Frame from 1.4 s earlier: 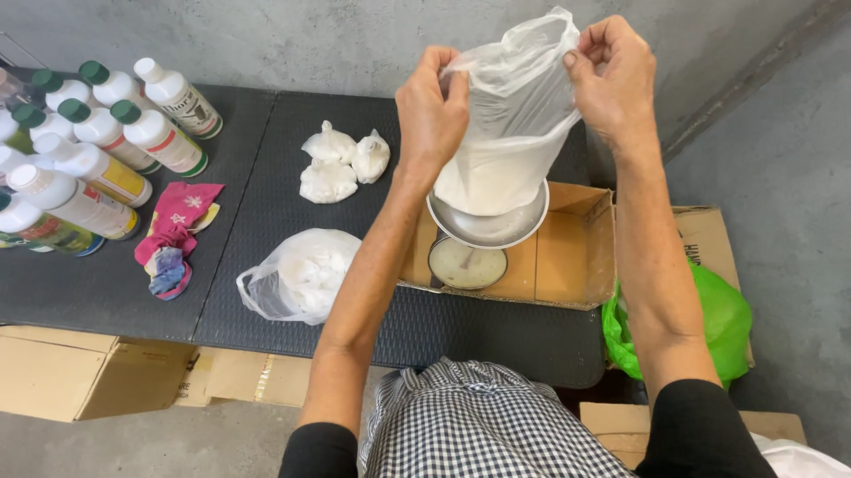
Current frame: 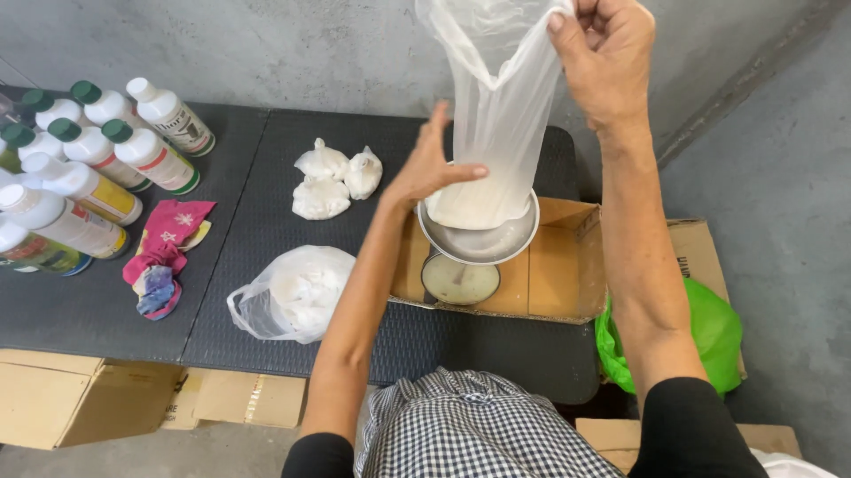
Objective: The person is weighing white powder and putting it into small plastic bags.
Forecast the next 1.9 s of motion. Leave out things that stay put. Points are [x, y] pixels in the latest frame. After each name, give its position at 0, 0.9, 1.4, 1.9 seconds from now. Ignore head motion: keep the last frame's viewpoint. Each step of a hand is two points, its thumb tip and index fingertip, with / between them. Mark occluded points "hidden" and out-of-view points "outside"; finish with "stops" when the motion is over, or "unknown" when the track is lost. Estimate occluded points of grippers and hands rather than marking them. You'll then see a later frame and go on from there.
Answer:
translucent plastic bag of white powder: [495, 126] [493, 140] [493, 147] [485, 165]
right hand: [556, 12]/[562, 25] [556, 131]/[572, 42] [481, 124]/[487, 119] [469, 139]/[473, 132]

